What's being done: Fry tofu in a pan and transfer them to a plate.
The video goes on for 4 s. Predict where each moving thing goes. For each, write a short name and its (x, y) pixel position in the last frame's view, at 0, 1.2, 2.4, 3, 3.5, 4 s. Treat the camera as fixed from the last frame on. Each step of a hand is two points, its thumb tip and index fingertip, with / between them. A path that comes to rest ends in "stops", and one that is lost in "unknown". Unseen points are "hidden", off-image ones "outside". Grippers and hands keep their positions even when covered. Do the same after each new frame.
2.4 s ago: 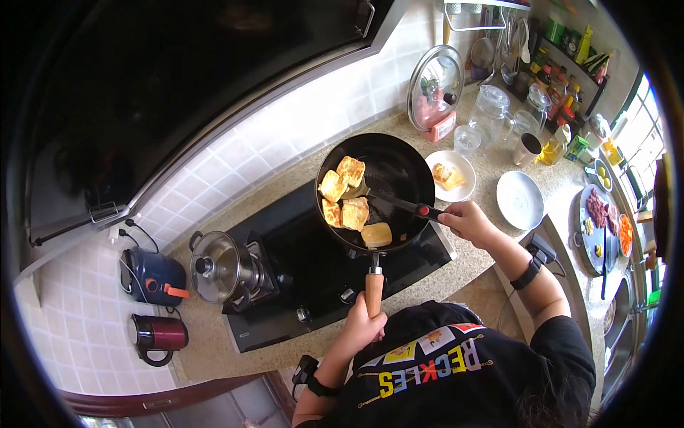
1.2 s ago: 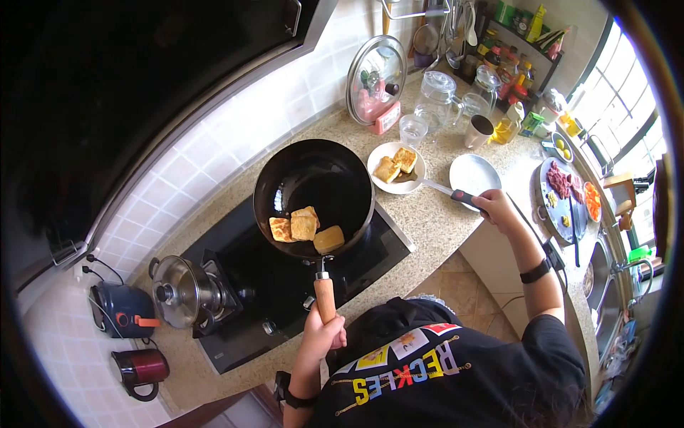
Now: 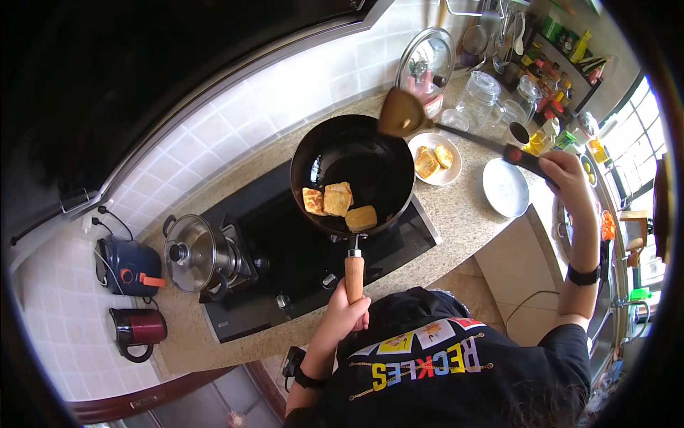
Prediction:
black wok with wooden handle: (353, 175) (355, 174) (369, 176) stops
metal spatula with black handle: (470, 138) (399, 171) (392, 191) stops
stack of fried tofu slices: (328, 200) (324, 200) (325, 177) (326, 168) stops
right hand: (537, 156)/(535, 162) (447, 146)/(452, 146) (447, 194)/(448, 204) (446, 194)/(445, 202) stops

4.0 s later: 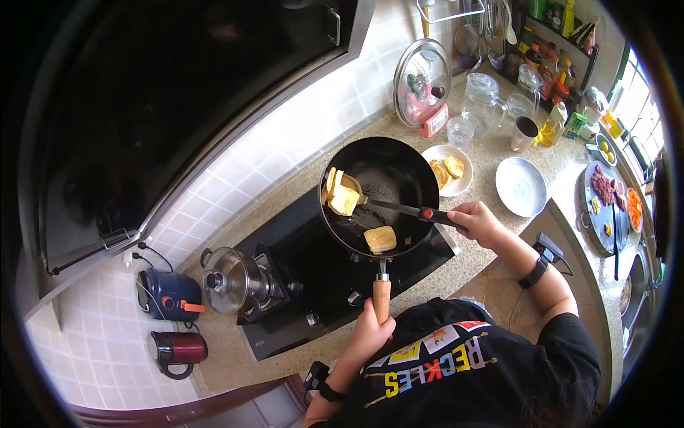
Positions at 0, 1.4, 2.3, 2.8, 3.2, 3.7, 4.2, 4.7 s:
black wok with wooden handle: (379, 197) (373, 201) (373, 201) (371, 201) (366, 201) (365, 201) (360, 197) (356, 197)
metal spatula with black handle: (399, 208) (498, 192) (496, 182) (502, 174) (449, 183) (406, 200) (391, 160) (390, 191)
square fried tofu slice: (379, 239) (379, 239) (379, 239) (379, 239) (379, 239) (364, 220) (356, 181) (360, 220)
stack of fried tofu slices: (340, 194) (450, 162) (445, 176) stops
left hand: (391, 316)/(380, 301) (390, 315)/(382, 301) (388, 314)/(382, 304) (384, 314)/(378, 302) (386, 313)/(380, 298) (386, 312)/(380, 298) (373, 304)/(368, 291) (366, 303)/(361, 293)
right hand: (449, 211)/(448, 218) (543, 208)/(540, 216) (526, 196)/(528, 201) (540, 193)/(538, 198) (519, 194)/(519, 184) (463, 196)/(460, 184) (446, 175)/(444, 163) (454, 200)/(444, 190)

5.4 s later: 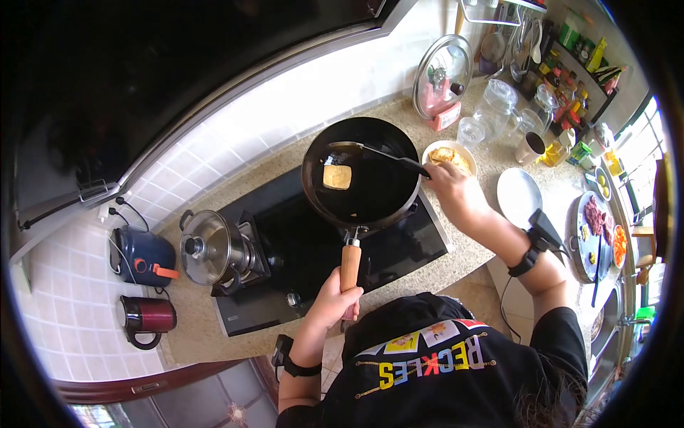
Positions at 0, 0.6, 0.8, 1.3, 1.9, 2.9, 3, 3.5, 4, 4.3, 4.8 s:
metal spatula with black handle: (385, 155) (417, 177) (422, 202) (383, 205) (373, 170) (414, 177) (415, 181) (391, 193) (394, 191) (417, 171) (387, 186)
square fried tofu slice: (337, 177) (370, 203) (370, 202) (339, 173) (345, 183) (344, 200) (341, 198) (316, 187) (374, 209) (374, 209) (347, 192)
left hand: (362, 285)/(355, 270) (363, 286)/(357, 274) (360, 282)/(355, 273) (356, 287)/(354, 277) (351, 291)/(346, 279) (377, 290)/(364, 279) (378, 289)/(365, 277) (378, 290)/(364, 280) (380, 291)/(363, 278) (377, 292)/(364, 282) (371, 296)/(359, 282)
right hand: (430, 181)/(428, 167) (489, 193)/(475, 183) (488, 210)/(472, 198) (431, 219)/(428, 207) (426, 193)/(417, 177) (469, 157)/(470, 161) (470, 165)/(471, 169) (450, 195)/(448, 200) (451, 197)/(447, 199) (479, 178)/(474, 170) (458, 188)/(441, 177)

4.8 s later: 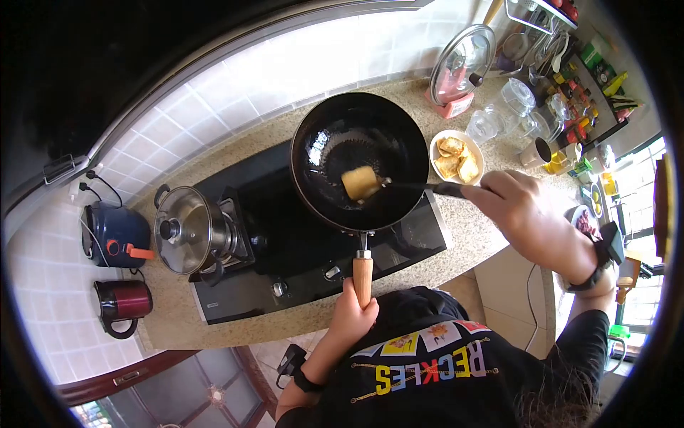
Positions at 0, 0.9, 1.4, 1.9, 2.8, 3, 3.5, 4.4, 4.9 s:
metal spatula with black handle: (420, 186) (445, 142) (434, 155) (398, 161) (379, 200) (380, 203) (408, 199) (448, 175) (451, 178)
square fried tofu slice: (360, 182) (336, 154) (336, 154) (315, 153) (300, 174) (308, 172) (349, 180) (377, 176) (377, 176)
left hand: (372, 297)/(358, 280) (368, 295)/(358, 274) (371, 294)/(361, 275) (376, 294)/(365, 278) (374, 296)/(362, 278) (374, 296)/(362, 278) (368, 298)/(359, 277) (363, 296)/(356, 275) (356, 292)/(350, 268)
right hand: (500, 203)/(485, 188) (503, 146)/(500, 141) (492, 136)/(496, 152) (457, 155)/(463, 166) (442, 223)/(434, 222) (444, 230)/(435, 230) (474, 216)/(466, 216) (491, 218)/(493, 200) (513, 211)/(514, 197)

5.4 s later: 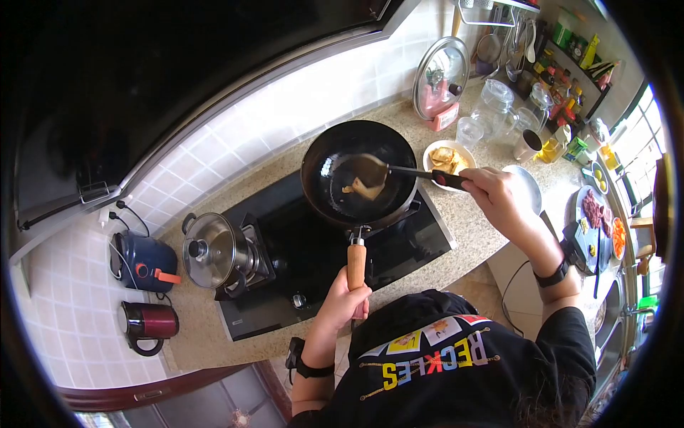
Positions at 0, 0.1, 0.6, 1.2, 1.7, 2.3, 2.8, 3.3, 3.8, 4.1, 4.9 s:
metal spatula with black handle: (413, 172) (416, 160) (436, 177) (439, 182) (426, 176) (391, 183) (382, 191) (423, 193) (404, 172) (390, 179) (378, 184)
square fried tofu slice: (368, 188) (368, 188) (368, 188) (368, 188) (368, 188) (371, 188) (369, 193) (382, 200) (363, 179) (364, 184) (375, 201)
left hand: (370, 286)/(364, 272) (370, 285)/(364, 272) (369, 284)/(364, 271) (369, 283)/(364, 274) (366, 278)/(350, 256) (366, 282)/(344, 248) (364, 282)/(343, 249) (364, 282)/(342, 250) (361, 282)/(341, 248) (360, 282)/(340, 248) (361, 273)/(369, 265)
right hand: (469, 184)/(467, 177) (474, 179)/(473, 172) (489, 196)/(484, 189) (488, 205)/(487, 196) (470, 201)/(469, 187) (427, 211)/(416, 191) (434, 213)/(408, 184) (491, 199)/(464, 187) (461, 193)/(445, 173) (440, 198)/(419, 173) (442, 197)/(417, 185)

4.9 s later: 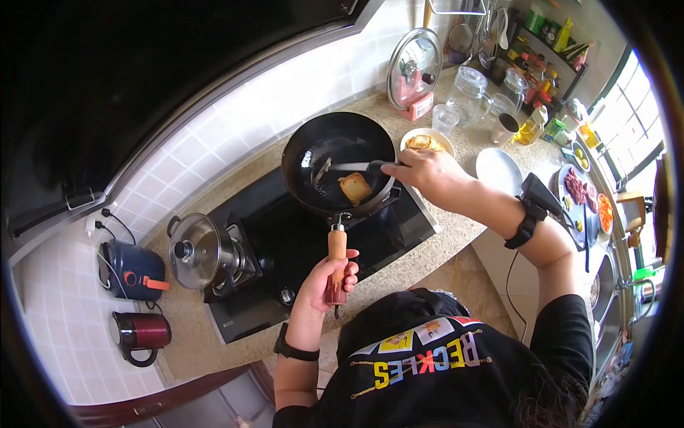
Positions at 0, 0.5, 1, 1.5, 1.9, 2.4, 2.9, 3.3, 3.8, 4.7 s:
black wok with wooden handle: (339, 166) (342, 163) (378, 139) (402, 135) (404, 134) (406, 132) (411, 131) (409, 132) (405, 133) (401, 137)
metal spatula with black handle: (355, 167) (393, 153) (428, 135) (456, 126) (462, 117) (477, 107) (490, 109) (475, 107) (488, 104) (458, 124)
square fried tofu slice: (355, 188) (364, 186) (386, 167) (422, 157) (429, 139) (438, 136) (443, 148) stops
left hand: (345, 258)/(353, 250) (370, 258)/(361, 251) (413, 237)/(401, 227) (446, 224)/(433, 218) (450, 217)/(438, 214) (451, 215)/(438, 212) (452, 213)/(440, 210) (451, 215)/(440, 212) (450, 217)/(438, 215) (447, 224)/(435, 221)
right hand: (419, 174)/(393, 165) (462, 157)/(435, 149) (477, 131)/(455, 128) (488, 124)/(481, 123) (490, 110)/(488, 109) (505, 102)/(500, 99) (534, 114)/(520, 108) (513, 112)/(498, 105) (517, 106)/(512, 100) (490, 116)/(470, 113)

